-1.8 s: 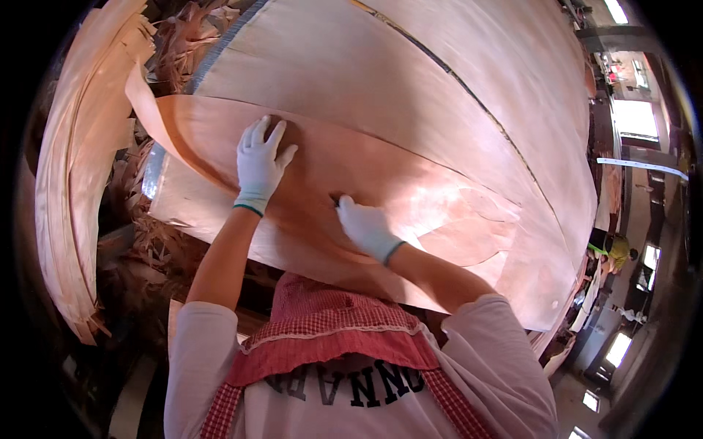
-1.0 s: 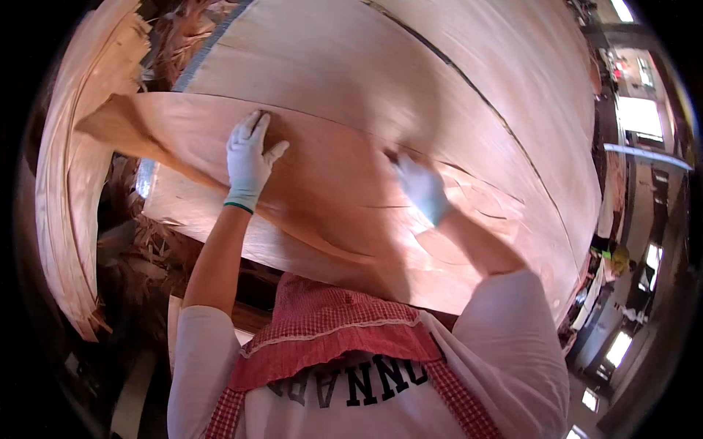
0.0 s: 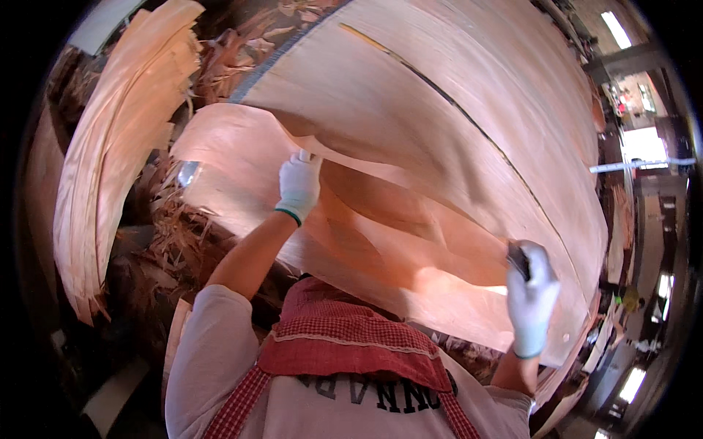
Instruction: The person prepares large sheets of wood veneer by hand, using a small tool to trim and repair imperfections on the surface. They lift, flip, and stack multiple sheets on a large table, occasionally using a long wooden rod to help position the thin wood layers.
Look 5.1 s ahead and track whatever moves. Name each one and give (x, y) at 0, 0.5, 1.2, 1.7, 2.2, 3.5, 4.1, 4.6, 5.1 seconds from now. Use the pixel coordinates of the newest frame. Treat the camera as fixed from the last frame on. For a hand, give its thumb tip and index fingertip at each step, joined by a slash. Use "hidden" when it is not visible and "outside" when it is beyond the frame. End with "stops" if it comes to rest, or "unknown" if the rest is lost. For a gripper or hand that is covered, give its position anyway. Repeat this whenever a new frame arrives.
small black knife: (517, 259) (602, 312) outside hidden (128, 131) outside (386, 348) (307, 223) (344, 217)
narrow veneer sheet with leaf-shaped cutouts: (351, 209) (323, 227) (64, 255) (48, 144) (112, 154) (106, 156) stops
white tape strip: hidden hidden hidden hidden hidden (333, 425) (384, 320) (303, 184) (330, 193)
left hand: (311, 170)/(314, 160) (219, 172)/(237, 165) (55, 198)/(61, 192) unknown
right hand: (517, 265)/(520, 252) (593, 307)/(593, 294) outside unknown

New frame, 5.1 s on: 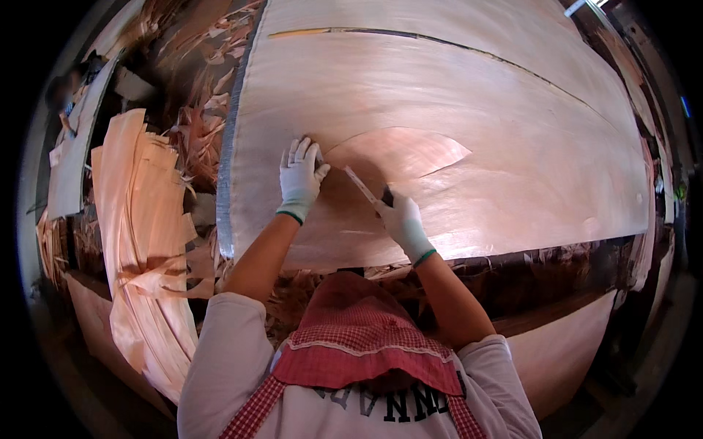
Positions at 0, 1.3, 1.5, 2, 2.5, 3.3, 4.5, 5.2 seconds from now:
small black knife: (387, 198) (453, 155) (451, 154) (482, 164) (547, 233) (572, 256) (600, 238) (610, 243)
white tape strip: (360, 184) (436, 144) (425, 183) (461, 176) (525, 232) (577, 237) (596, 235) (602, 241)
left hand: (327, 164)/(317, 145) (411, 144)/(417, 122) (422, 154)/(434, 134) (457, 170)/(467, 152) (510, 195)/(517, 174) (586, 221)/(586, 218) (579, 236)/(584, 225) (597, 220)/(597, 215)
right hand: (377, 201)/(383, 207) (440, 147)/(437, 157) (438, 148)/(436, 159) (468, 161)/(471, 172) (542, 230)/(546, 222) (571, 249)/(566, 254) (598, 233)/(592, 239) (608, 236)/(604, 238)

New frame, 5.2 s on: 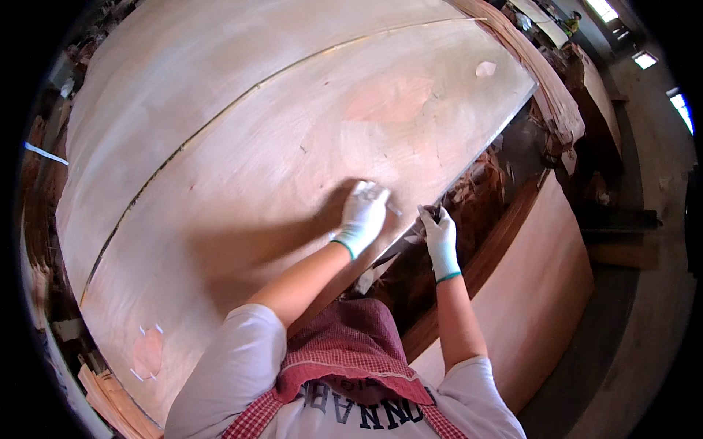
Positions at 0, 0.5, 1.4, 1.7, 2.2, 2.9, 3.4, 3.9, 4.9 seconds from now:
small black knife: (435, 212) (349, 115) (280, 169) (60, 150) (38, 191) (481, 138) (511, 182) (458, 116) (499, 96)
white tape strip: (415, 225) (344, 123) hidden hidden hidden hidden hidden hidden hidden
white tape strip: (46, 154) (46, 154) hidden hidden (53, 223) (452, 130) (483, 147) (436, 100) (485, 87)
left hand: (382, 205)/(384, 193) (331, 130)/(335, 107) unknown
right hand: (421, 208)/(420, 212) (344, 120)/(353, 119) (257, 144)/(258, 153) (41, 162)/(55, 157) (34, 192)/(34, 185) (467, 127)/(468, 95) (507, 179)/(504, 179) (448, 112)/(448, 121) (495, 94)/(493, 99)

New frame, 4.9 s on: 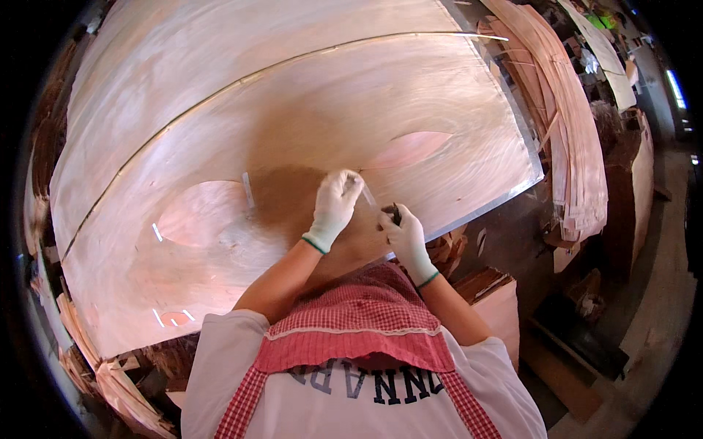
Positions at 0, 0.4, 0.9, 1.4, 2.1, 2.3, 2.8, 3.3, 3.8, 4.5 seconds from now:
small black knife: (395, 216) (391, 200) (466, 145) (460, 157) (439, 164) (446, 192) (295, 228) (249, 231) hidden hidden
large patched veneer sheet: (286, 187) (286, 187) (286, 187) (286, 187) (286, 187) (286, 187) (286, 187) (286, 187) (286, 187) (234, 214)
white tape strip: (368, 195) (373, 189) (448, 167) (445, 158) (429, 182) (391, 195) (281, 237) (240, 241) (209, 169) hidden
left hand: (359, 182)/(357, 181) (370, 172)/(363, 153) (435, 151)/(447, 137) (413, 145)/(410, 118) (415, 176)/(424, 155) (423, 169)/(425, 157) (212, 252)/(205, 240) (240, 251)/(229, 232) (198, 189)/(187, 168) (186, 313)/(176, 309)
right hand: (382, 214)/(382, 216) (379, 199)/(380, 200) (453, 142)/(453, 148) (450, 153)/(446, 155) (430, 163)/(435, 165) (447, 186)/(435, 191) (282, 236)/(294, 233) (240, 237)/(251, 233) (213, 167)/(224, 162) (427, 234)/(424, 240)

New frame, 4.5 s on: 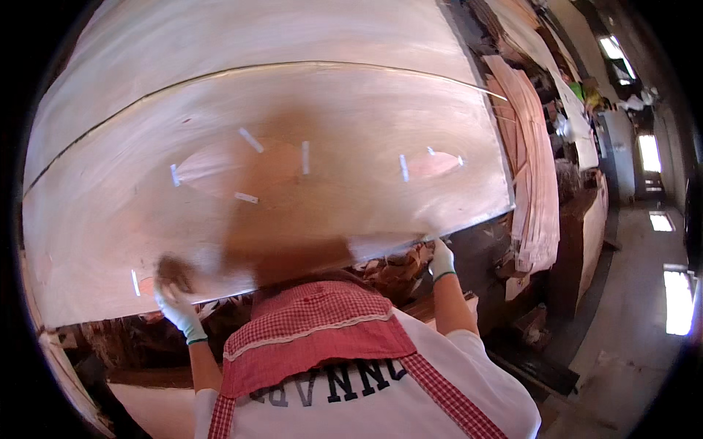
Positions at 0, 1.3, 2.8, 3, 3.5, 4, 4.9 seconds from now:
small black knife: hidden (431, 198) (460, 113) (458, 111) (459, 102) (466, 99) (498, 91)
large patched veneer sheet: (275, 181) (306, 179) (284, 137) (293, 145) (272, 151) (276, 143) (220, 137)
curved veneer scraps: hidden hidden (426, 189) (426, 189) (426, 189) (437, 192) (279, 179)
left hand: (176, 283)/(163, 276) (323, 242)/(321, 231) (422, 137)/(412, 134) (418, 142)/(418, 145) (417, 144)/(406, 140) (425, 207)/(424, 210) (263, 197)/(255, 193)
right hand: (433, 237)/(431, 241) (428, 200)/(434, 191) (453, 115)/(452, 111) (451, 112)/(450, 108) (453, 104)/(452, 98) (460, 103)/(457, 91) (491, 91)/(483, 80)

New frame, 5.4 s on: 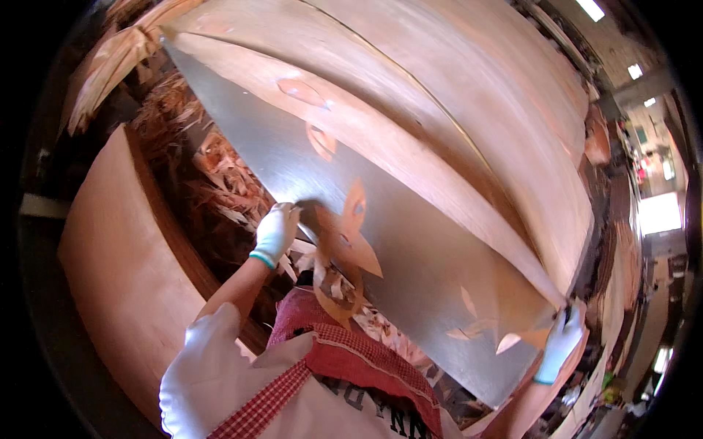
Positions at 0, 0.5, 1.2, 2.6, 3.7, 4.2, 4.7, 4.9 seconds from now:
small black knife: (568, 313) hidden hidden (133, 72) hidden (134, 19) (137, 16) (148, 8)
narrow veneer sheet with leaf-shaped cutouts: (130, 46) (130, 46) (130, 46) (130, 46) (132, 52) (135, 32) (142, 28) (151, 22)
large patched veneer sheet: (384, 137) (351, 170) outside stops
left hand: (297, 216)/(292, 212) (305, 199)/(311, 191) (191, 208)/(199, 209) (107, 87)/(112, 88) (134, 34)/(136, 29) (130, 20)/(131, 18) (142, 17)/(142, 16) (144, 14)/(146, 12)
right hand: (564, 308)/(565, 301) (465, 345)/(467, 341) (289, 257)/(298, 258) (130, 73)/(134, 75) (157, 32)/(157, 35) (131, 21)/(135, 18) (132, 17)/(135, 20) (145, 9)/(147, 13)

